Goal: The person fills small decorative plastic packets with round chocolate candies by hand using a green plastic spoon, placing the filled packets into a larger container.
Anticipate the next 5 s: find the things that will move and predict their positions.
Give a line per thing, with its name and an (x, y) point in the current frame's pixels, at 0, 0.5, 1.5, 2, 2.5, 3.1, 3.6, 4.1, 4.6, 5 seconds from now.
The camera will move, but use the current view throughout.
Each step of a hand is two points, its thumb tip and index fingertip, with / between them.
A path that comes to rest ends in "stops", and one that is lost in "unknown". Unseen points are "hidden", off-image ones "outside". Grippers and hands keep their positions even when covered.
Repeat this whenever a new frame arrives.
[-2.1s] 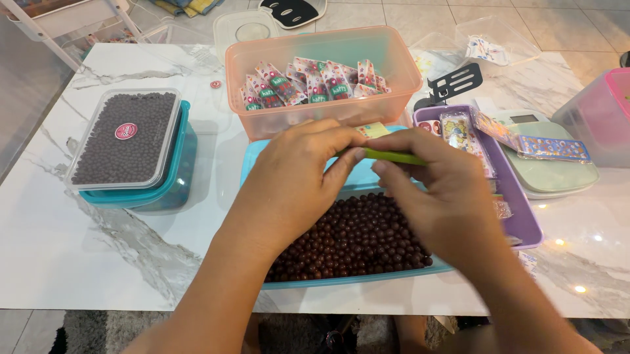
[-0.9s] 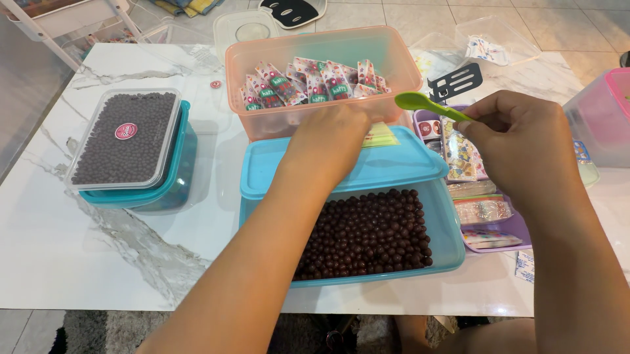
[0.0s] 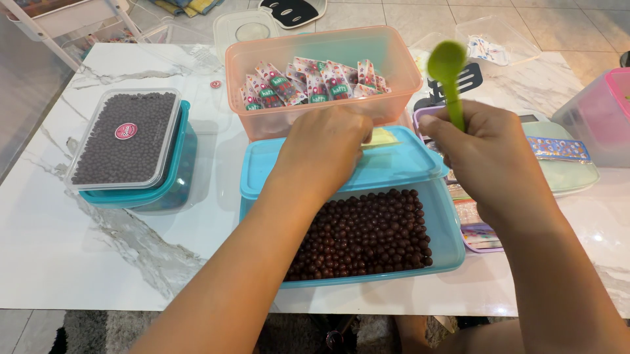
green plastic spoon: (452, 92) (410, 100) (424, 112) (425, 126) (414, 122) (435, 104) (398, 132) (410, 127) (366, 132) (344, 144)
pale green printed candy packet: (374, 144) (386, 133) (388, 147) (387, 165) (368, 158) (357, 161) (348, 165) (352, 171) (334, 172) (319, 170)
left hand: (353, 142)/(355, 143) (364, 149)/(369, 131) (394, 150)/(375, 152) (386, 169)/(375, 175) (374, 166)/(365, 177) (349, 167)/(345, 164) (361, 173)/(355, 182) (373, 196)/(350, 176) (367, 203)/(341, 158) (350, 182)/(326, 152)
right hand: (425, 122)/(421, 135) (399, 135)/(403, 145) (414, 142)/(414, 146) (408, 158)/(404, 160) (396, 159)/(393, 157) (401, 155)/(396, 160) (379, 177)/(376, 176) (385, 167)/(383, 166) (359, 160)/(371, 171) (344, 160)/(363, 174)

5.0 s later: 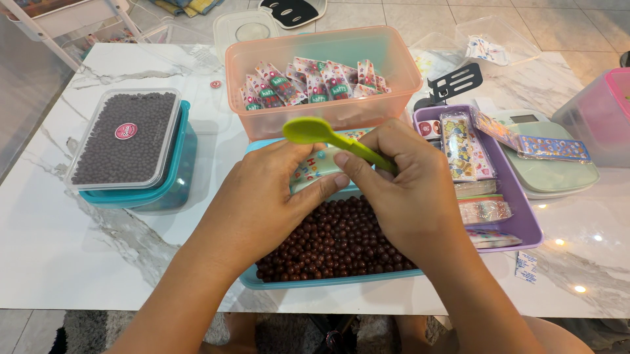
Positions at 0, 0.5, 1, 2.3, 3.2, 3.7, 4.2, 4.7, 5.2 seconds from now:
green plastic spoon: (343, 143) (373, 130) (358, 146) (388, 174) (307, 253) (393, 203) (369, 187) (368, 246) (369, 231)
pale green printed candy packet: (317, 169) (339, 160) (334, 177) (296, 183) (282, 192) (306, 219) (325, 226) (312, 219) (305, 223)
left hand: (348, 181)/(325, 151) (354, 184)/(333, 142) (356, 201)/(338, 158) (308, 198)/(300, 183) (297, 206)/(284, 194) (322, 241)/(309, 217) (336, 250)/(324, 216) (334, 245)/(302, 226) (325, 244)/(295, 230)
right hand: (342, 159)/(361, 173) (358, 152)/(350, 163) (354, 170)/(356, 192) (409, 203)/(404, 193) (323, 252)/(326, 248) (418, 198)/(432, 202) (389, 167)/(400, 169) (387, 238)/(385, 236) (385, 232)/(386, 231)

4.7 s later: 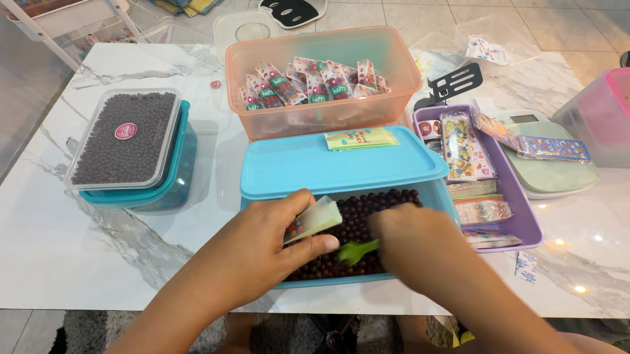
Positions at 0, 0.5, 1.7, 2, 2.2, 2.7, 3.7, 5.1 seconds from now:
green plastic spoon: (368, 247) (369, 231) (387, 234) (340, 246) (358, 235) (402, 195) (357, 248) (365, 233)
pale green printed candy packet: (312, 219) (305, 224) (320, 225) (315, 224) (310, 218) (324, 225) (317, 218) (306, 213)
left hand: (334, 245)/(302, 227) (325, 245)/(295, 231) (343, 257)/(308, 240) (335, 245)/(299, 236) (321, 238)/(296, 225) (341, 256)/(310, 231) (351, 255)/(316, 218) (335, 240)/(310, 212)
right hand: (386, 239)/(384, 236) (385, 233)/(386, 231) (406, 226)/(402, 220) (356, 245)/(355, 241) (373, 235)/(378, 232) (436, 191)/(433, 195) (377, 240)/(380, 242) (384, 228)/(386, 228)

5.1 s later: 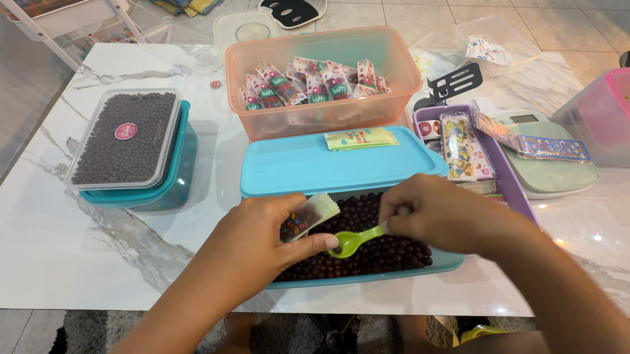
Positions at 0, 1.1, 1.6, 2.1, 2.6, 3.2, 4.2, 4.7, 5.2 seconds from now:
green plastic spoon: (367, 235) (344, 154) (331, 174) (352, 123) (367, 9) (370, 8) (353, 141) (367, 120) (355, 117)
pale green printed candy packet: (309, 215) (317, 216) (316, 237) (361, 182) (384, 40) (376, 46) stops
left hand: (338, 242)/(312, 214) (368, 244)/(332, 211) (327, 215)/(344, 229) (356, 242)/(357, 216) (366, 272)/(365, 254) (364, 271)/(364, 255) (363, 271)/(365, 255) (362, 268)/(365, 254) (348, 237)/(361, 238)
right hand: (387, 230)/(389, 229) (326, 183)/(359, 197) (321, 200)/(320, 210) (379, 150)/(376, 154) (400, 19)/(398, 13) (378, 17)/(387, 10) (372, 143)/(370, 138) (369, 148)/(372, 141) (360, 135)/(366, 131)

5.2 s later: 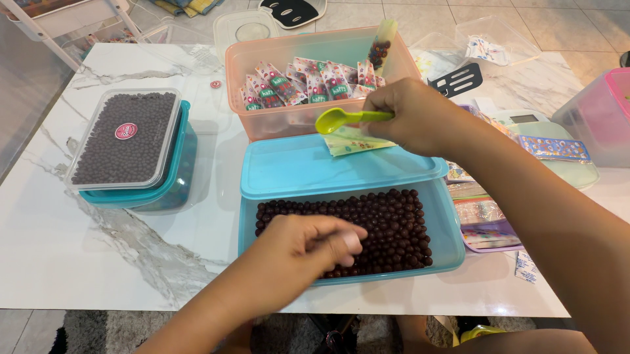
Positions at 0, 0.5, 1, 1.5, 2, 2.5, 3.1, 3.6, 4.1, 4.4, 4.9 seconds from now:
green plastic spoon: (356, 117) (364, 221) (364, 212) (400, 227) (351, 246) (396, 219) (392, 229) (364, 212) (367, 242) (341, 252) (396, 219)
pale green printed candy packet: (352, 136) (311, 211) (311, 231) (310, 251) (299, 225) (313, 243) (325, 246) (330, 233) (311, 227) (307, 225) (318, 233)
left hand: (350, 237)/(363, 239) (317, 214)/(320, 224) (318, 226)/(326, 232) (317, 241)/(305, 250) (291, 217)/(286, 222) (309, 231)/(306, 237) (327, 232)/(325, 246) (340, 254)/(317, 237) (332, 247)/(310, 233) (326, 245)/(308, 232) (326, 255)/(312, 237)
right hand: (361, 136)/(368, 132) (362, 212)/(363, 196) (353, 231)/(359, 235) (429, 226)/(423, 221) (370, 240)/(370, 238) (419, 210)/(426, 217) (415, 219)/(424, 228) (407, 228)/(417, 228) (388, 240)/(384, 231) (361, 246)/(357, 242) (424, 213)/(426, 221)

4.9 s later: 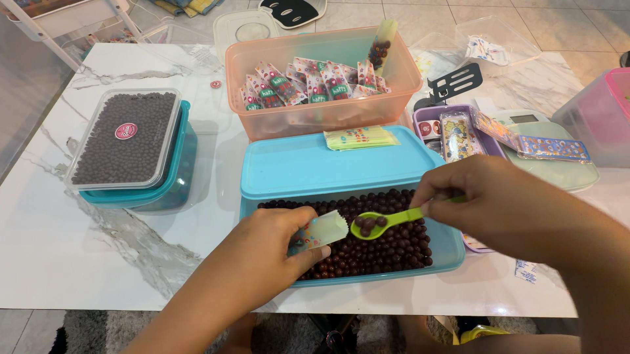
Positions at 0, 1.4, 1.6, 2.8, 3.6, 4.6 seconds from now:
green plastic spoon: (396, 218) (343, 242) (349, 239) (392, 193) (326, 169) (333, 158)
pale green printed candy packet: (318, 232) (313, 217) (297, 212) (334, 225) (333, 222) (349, 198)
left hand: (326, 255)/(311, 237) (330, 243)/(316, 226) (315, 237)/(300, 226) (349, 255)/(338, 232) (358, 236)/(357, 222) (353, 237)/(357, 206)
right hand: (424, 213)/(426, 221) (362, 235)/(354, 235) (372, 233)/(372, 233) (424, 189)/(441, 199) (333, 190)/(349, 211) (368, 165)/(367, 164)

